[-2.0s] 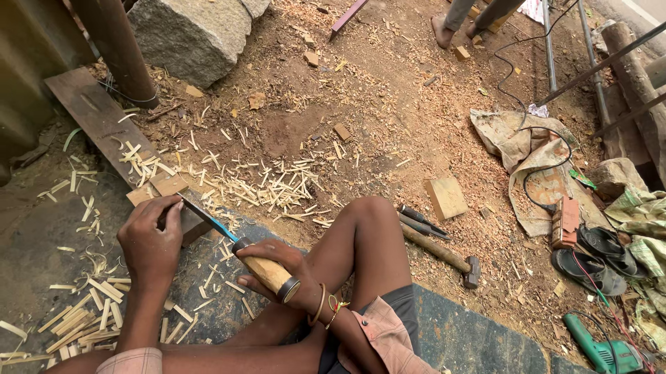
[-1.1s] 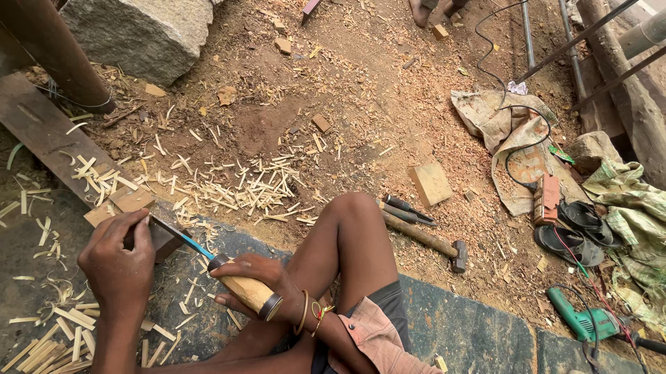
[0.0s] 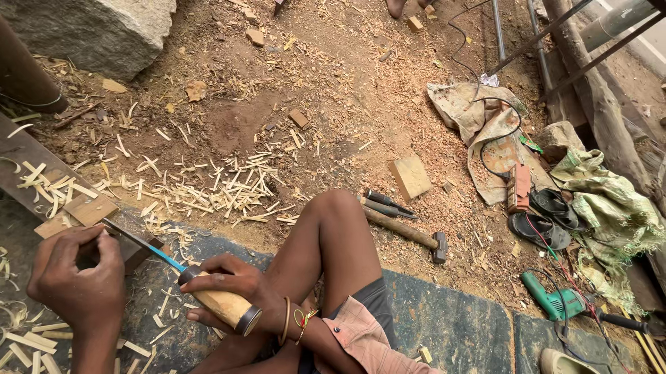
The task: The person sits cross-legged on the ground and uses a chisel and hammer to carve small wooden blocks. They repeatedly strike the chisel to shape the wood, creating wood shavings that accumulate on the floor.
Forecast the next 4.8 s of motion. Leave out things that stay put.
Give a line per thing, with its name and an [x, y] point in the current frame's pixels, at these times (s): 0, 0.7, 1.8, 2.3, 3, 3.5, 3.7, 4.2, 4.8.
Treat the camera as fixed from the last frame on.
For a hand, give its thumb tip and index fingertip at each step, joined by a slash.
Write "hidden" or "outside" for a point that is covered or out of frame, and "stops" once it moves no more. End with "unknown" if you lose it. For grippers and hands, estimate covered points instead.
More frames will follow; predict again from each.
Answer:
wood-handled chisel with blue blade: [191, 276] [191, 277] [129, 209] [77, 203] [37, 201] [20, 203] [27, 200] [26, 198] [32, 197]
small thin wooden strip: [105, 228] [109, 225] hidden [109, 230] [103, 236] [94, 245] hidden hidden hidden
left hand: [98, 240]/[99, 236] [110, 239]/[108, 233] [113, 234]/[104, 225] [111, 237]/[103, 230] [111, 234]/[95, 232] [101, 242]/[83, 243] [105, 243]/[90, 246] [98, 243]/[76, 239] [89, 234]/[75, 241]
right hand: [188, 318]/[186, 292] [189, 318]/[182, 288] [89, 188]/[120, 185] [19, 181]/[71, 176] outside/[24, 189] outside/[3, 190] outside/[0, 188] outside [1, 184]/[28, 201]

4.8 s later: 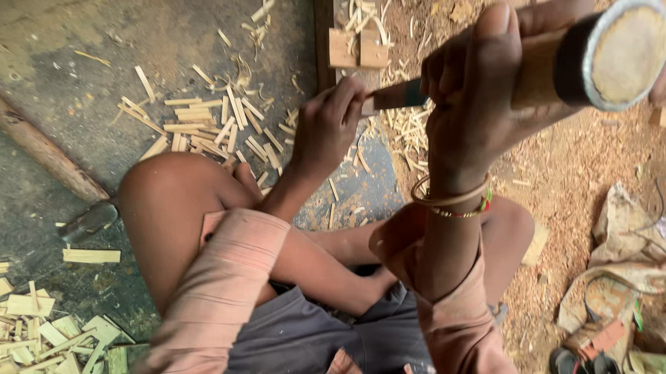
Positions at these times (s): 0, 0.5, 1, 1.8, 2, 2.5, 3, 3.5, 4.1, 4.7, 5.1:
wood-handled chisel with blue blade: [516, 73] [514, 88] [513, 100] [500, 106] [539, 132] [528, 102] [498, 88] [506, 103] [487, 181] [456, 240] [439, 242]
small thin wooden strip: hidden [372, 112] hidden hidden hidden hidden hidden hidden [378, 118] [392, 139] [378, 158]
left hand: [369, 95]/[364, 93] [374, 111]/[369, 99] [368, 117]/[368, 96] [379, 115]/[379, 102] [385, 116]/[385, 104] [377, 110]/[379, 97] [373, 117]/[377, 106] [378, 112]/[383, 100] [376, 123]/[378, 112] [390, 141]/[393, 131] [380, 160]/[380, 151]
right hand: [517, 43]/[503, 71] [496, 36]/[499, 53] [497, 46]/[503, 69] [458, 65]/[468, 82] [491, 81]/[491, 111] [499, 54]/[511, 69] [463, 49]/[476, 59] [484, 54]/[497, 70] [520, 193]/[511, 152] [426, 274]/[452, 254] [408, 269]/[433, 258]

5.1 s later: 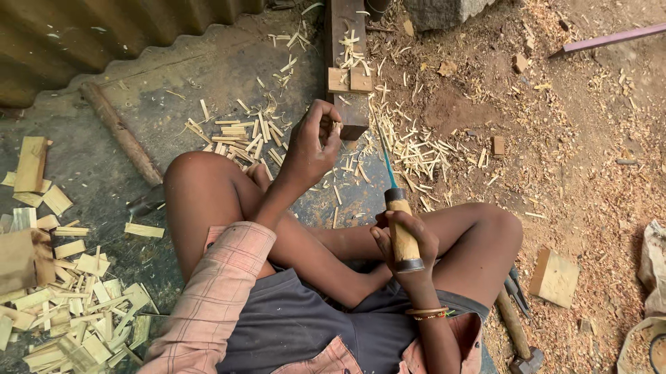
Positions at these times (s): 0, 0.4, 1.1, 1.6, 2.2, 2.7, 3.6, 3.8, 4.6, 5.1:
wood-handled chisel with blue blade: [395, 199] [394, 197] [411, 185] [411, 181] [416, 182] [411, 180] [423, 174] [418, 171] [408, 174] [412, 124]
small thin wooden strip: [336, 127] [322, 132] [352, 158] [365, 192] [337, 167] hidden hidden hidden hidden hidden
left hand: [339, 130]/[337, 120] [335, 129]/[328, 130] [371, 169]/[360, 157] [378, 190]/[386, 179] [338, 162]/[346, 147] [349, 179]/[357, 177] [347, 194]/[349, 191] [346, 165]/[349, 159] [336, 114]/[337, 108] [339, 120]/[342, 111]
right hand: [373, 228]/[390, 212] [372, 226]/[389, 211] [375, 212]/[398, 199] [373, 215]/[400, 200] [386, 210]/[411, 193] [423, 215]/[412, 183] [419, 199]/[413, 182] [413, 200]/[408, 183] [452, 196]/[411, 179] [399, 162]/[408, 131]

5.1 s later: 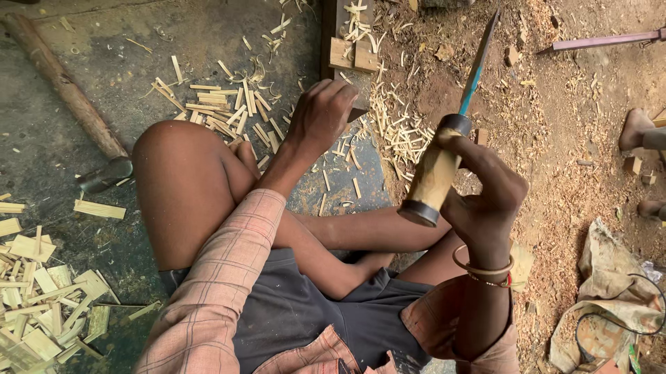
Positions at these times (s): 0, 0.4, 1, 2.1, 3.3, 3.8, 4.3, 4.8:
wood-handled chisel with blue blade: [454, 127] [495, 102] [453, 51] [434, 47] [464, 32] [435, 67] [423, 178] [395, 192]
small thin wooden strip: hidden hidden hidden hidden hidden hidden [343, 87] [326, 71]
left hand: [350, 98]/[355, 88] [351, 101]/[356, 93] [352, 99]/[354, 101] [350, 103]/[352, 103] [345, 103]/[350, 94] [352, 94]/[354, 85] [331, 102]/[334, 97] [311, 98]/[314, 93]
right hand: [429, 166]/[448, 135] [490, 69]/[510, 70] [445, 8]/[456, 24] [419, 3]/[428, 21] outside/[436, 17] [404, 39]/[424, 46] [405, 195]/[414, 173] [381, 227]/[382, 219]

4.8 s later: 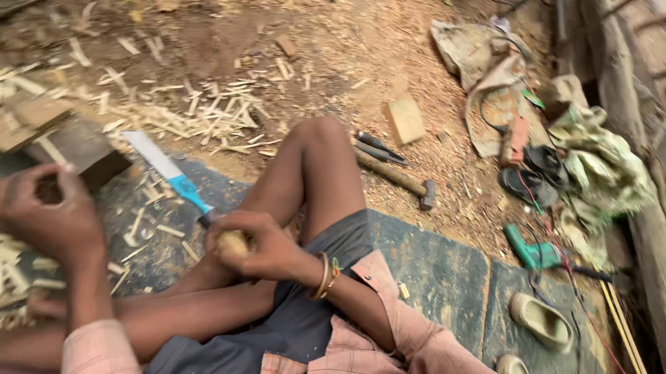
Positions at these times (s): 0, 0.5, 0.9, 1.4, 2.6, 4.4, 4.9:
wood-handled chisel with blue blade: [206, 214] [195, 216] [197, 207] [196, 205] [211, 191] [185, 200] [185, 201]
small thin wooden strip: [54, 153] [75, 145] [81, 142] [81, 137] [81, 131] hidden hidden
left hand: [70, 188]/[66, 181] [92, 159]/[86, 167] [95, 159]/[87, 165] [94, 154]/[88, 161] [98, 145]/[77, 148] unknown
right hand: [220, 254]/[216, 246] [205, 240]/[194, 190] [209, 232]/[197, 190] [206, 231]/[197, 186] [219, 211]/[215, 175] [194, 217]/[188, 183] [195, 219]/[187, 185]

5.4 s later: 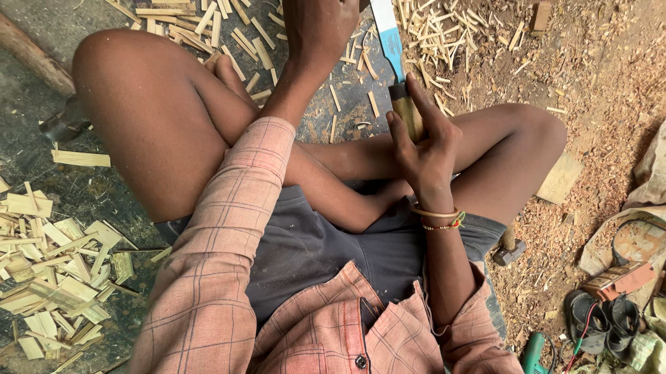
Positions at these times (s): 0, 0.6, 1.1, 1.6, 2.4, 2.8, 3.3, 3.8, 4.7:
wood-handled chisel with blue blade: [401, 89] [403, 77] [413, 63] [395, 77] [395, 65] [403, 77] [404, 72] [401, 78] [396, 92]
left hand: outside/[345, 6] outside/[337, 11] outside/[336, 18] outside outside outside outside outside outside
right hand: [393, 116]/[416, 75] [400, 104]/[416, 58] [411, 95]/[421, 46] [392, 102]/[406, 62] [389, 88]/[414, 48] [398, 100]/[420, 61] [395, 97]/[419, 58] [394, 99]/[416, 60] [393, 114]/[410, 77]

